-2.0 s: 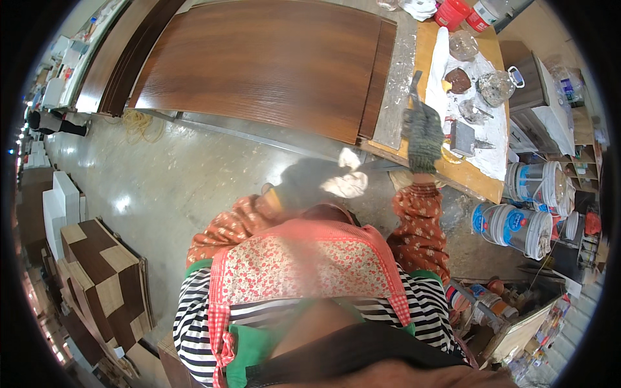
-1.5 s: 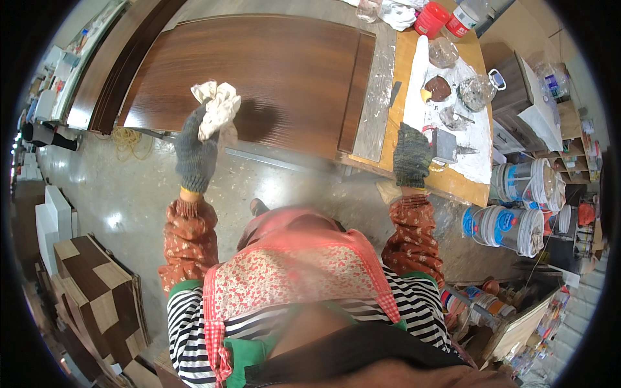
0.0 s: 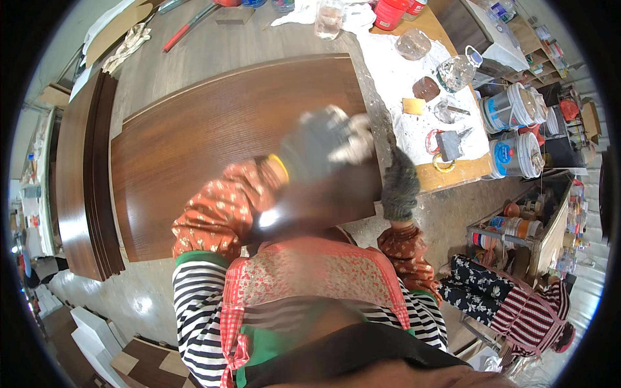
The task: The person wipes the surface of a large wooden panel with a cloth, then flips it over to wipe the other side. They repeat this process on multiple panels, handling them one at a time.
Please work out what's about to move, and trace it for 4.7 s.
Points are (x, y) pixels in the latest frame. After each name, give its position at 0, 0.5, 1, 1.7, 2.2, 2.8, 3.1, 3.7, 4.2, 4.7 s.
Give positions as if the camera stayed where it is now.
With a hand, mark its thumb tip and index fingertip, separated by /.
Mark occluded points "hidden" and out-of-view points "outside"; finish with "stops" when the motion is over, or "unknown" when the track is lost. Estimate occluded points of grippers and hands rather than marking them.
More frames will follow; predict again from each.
white wiping cloth: (353, 139) (365, 113) (254, 57) (252, 119) (251, 121) (250, 122) (252, 123) (251, 122) (269, 121) (202, 147)
yellow sanding sponge: (413, 106) (413, 106) (413, 106) (407, 104) (400, 88) (334, 64) (361, 146) (331, 68) (382, 231) (385, 202)
left hand: (343, 152)/(355, 124) (351, 119)/(362, 91) (256, 74)/(248, 62) (255, 142)/(243, 110) (252, 142)/(243, 113) (253, 144)/(243, 119) (256, 144)/(245, 119) (254, 146)/(243, 120) (261, 142)/(261, 116) (198, 163)/(200, 141)
right hand: (391, 164)/(393, 151) (379, 173)/(381, 159) (384, 170)/(390, 154) (413, 112)/(411, 98) (394, 94)/(397, 82) (334, 67)/(335, 60) (365, 158)/(359, 145) (335, 74)/(336, 71) (381, 234)/(381, 219) (381, 204)/(392, 193)

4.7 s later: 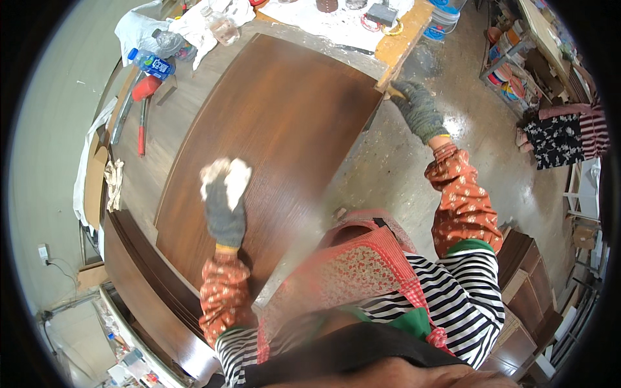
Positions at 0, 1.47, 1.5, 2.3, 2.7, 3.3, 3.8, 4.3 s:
white wiping cloth: (228, 178) (200, 250) (200, 250) (201, 251) (204, 247) (210, 239) (214, 235) (216, 232)
yellow sanding sponge: (394, 91) (358, 145) (367, 130) (355, 149) (332, 191) (286, 269) (251, 310) hidden
left hand: (236, 194)/(223, 175) (212, 260)/(195, 252) (212, 260)/(195, 252) (213, 260)/(198, 250) (216, 256)/(199, 247) (223, 248)/(203, 236) (227, 249)/(208, 233) (230, 245)/(211, 229)
right hand: (393, 96)/(392, 82) (346, 165)/(346, 152) (354, 144)/(356, 131) (342, 157)/(343, 149) (317, 211)/(315, 196) (280, 279)/(271, 270) (262, 316)/(248, 311) (267, 326)/(252, 315)

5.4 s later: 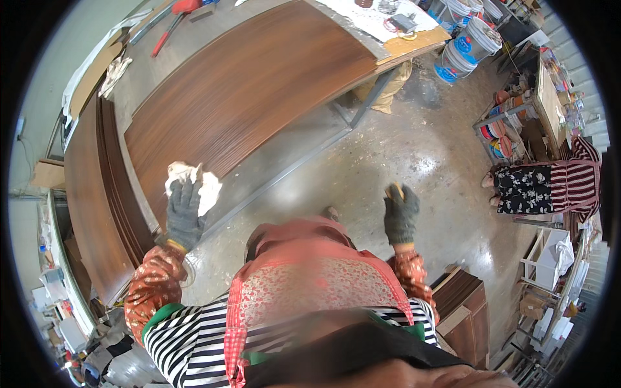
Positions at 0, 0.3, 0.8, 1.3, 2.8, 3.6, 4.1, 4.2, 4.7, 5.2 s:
white wiping cloth: (197, 185) (302, 101) (380, 64) (362, 42) (287, 118) (190, 206) (187, 210) (172, 228) (162, 237) (170, 233)
yellow sanding sponge: (394, 191) (421, 190) (442, 157) (417, 54) (383, 25) stops
left hand: (202, 208)/(200, 181) (293, 130)/(308, 99) (377, 78)/(391, 62) (359, 57)/(351, 40) (308, 123)/(287, 112) (216, 208)/(192, 202) (208, 209)/(186, 204) (195, 227)/(171, 222) (180, 247)/(156, 241) (194, 231)/(169, 230)
right hand: (385, 198)/(391, 184) (414, 198)/(423, 187) (436, 162)/(445, 150) (414, 64)/(413, 50) (311, 53)/(299, 44) (327, 45)/(312, 38) (330, 43)/(314, 35) stops

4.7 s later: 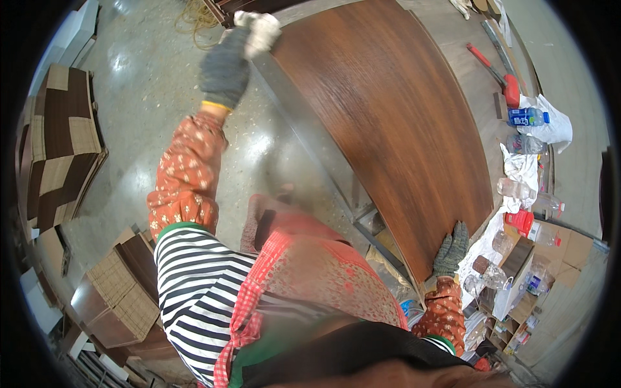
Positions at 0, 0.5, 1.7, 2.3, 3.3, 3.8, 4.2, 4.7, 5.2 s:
white wiping cloth: (258, 31) (262, 40) (403, 237) (400, 290) (412, 282) (409, 290) (413, 281) (420, 267) (395, 216)
left hand: (242, 54)/(255, 24) (261, 71)/(266, 39) (404, 253)/(408, 245) (402, 297)/(407, 292) (389, 225)/(394, 214) (415, 194)/(421, 183) (411, 192)/(417, 177) (393, 166)/(396, 147) (319, 82)/(318, 63)
right hand: (449, 236)/(458, 223) (450, 236)/(459, 224) (449, 229)/(456, 219) (412, 297)/(432, 285) (404, 283)/(419, 276) (401, 289)/(418, 281) (409, 282)/(423, 273) (408, 269)/(425, 260) (377, 234)/(391, 206)

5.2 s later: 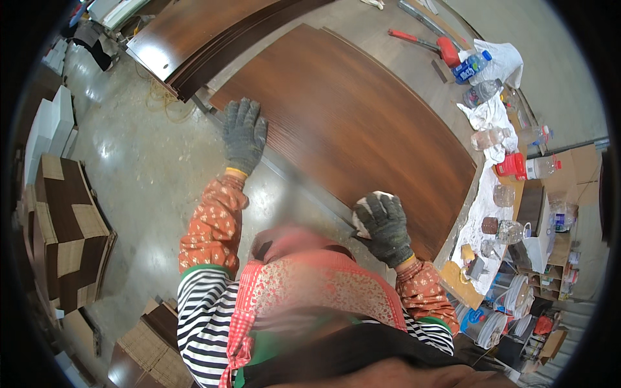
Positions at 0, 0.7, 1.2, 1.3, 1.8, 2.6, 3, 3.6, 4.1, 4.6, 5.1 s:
white wiping cloth: (369, 210) (448, 178) (398, 181) (399, 178) (379, 113) (386, 160) (386, 162) (385, 165) (385, 168) (364, 101) (306, 38)
yellow sanding sponge: (468, 253) (468, 253) (468, 253) (468, 253) (460, 253) (422, 98) (307, 21) (363, 52) (409, 88) (432, 95) (462, 244)
left hand: (262, 121)/(255, 106) (257, 116)/(256, 101) (386, 175)/(407, 153) (385, 169)/(403, 148) (360, 105)/(373, 91) (375, 147)/(385, 141) (389, 135)/(406, 129) (387, 148)/(405, 147) (381, 152)/(393, 150) (345, 97)/(353, 76) (285, 39)/(285, 33)
right hand: (359, 233)/(360, 203) (441, 172)/(456, 163) (418, 175)/(434, 150) (458, 198)/(473, 187) (453, 255)/(467, 248) (423, 107)/(429, 104) (309, 23)/(314, 21) (305, 28)/(312, 32) (407, 90)/(411, 94) (427, 98)/(445, 105) (462, 244)/(455, 246)

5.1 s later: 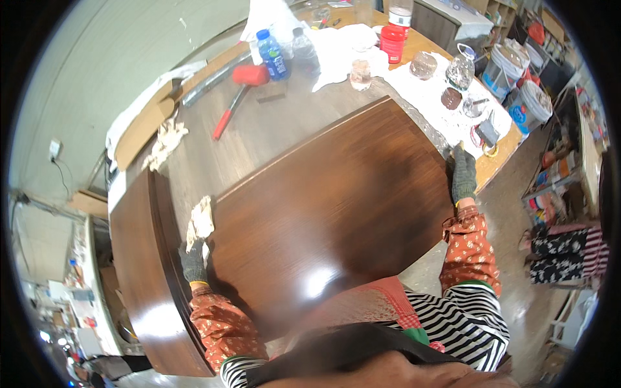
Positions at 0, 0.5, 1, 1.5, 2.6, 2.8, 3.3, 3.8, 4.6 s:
white wiping cloth: (201, 221) (179, 227) (115, 220) (87, 260) (100, 269) (99, 265) (101, 261) (101, 261) (92, 271)
large brown wooden panel: (325, 218) (311, 207) (288, 172) (286, 150) (251, 172) (241, 175) (249, 184) (265, 168) (296, 123)
yellow sanding sponge: (458, 146) (454, 137) hidden hidden (124, 290) (82, 324) (83, 305) (86, 287) hidden
left hand: (197, 242)/(190, 238) (183, 240)/(177, 238) (128, 237)/(126, 230) (110, 270)/(98, 262) (122, 258)/(107, 261) (125, 254)/(107, 258) (116, 258)/(108, 256) (121, 259)/(114, 253) (112, 249)/(85, 259)
right hand: (458, 148)/(456, 151) (447, 141)/(448, 142) (450, 108)/(453, 102) (467, 91)/(458, 85) (326, 109)/(267, 23) (181, 187)/(120, 142) (91, 280)/(81, 268) (198, 171)/(149, 138) (128, 220)/(127, 194)

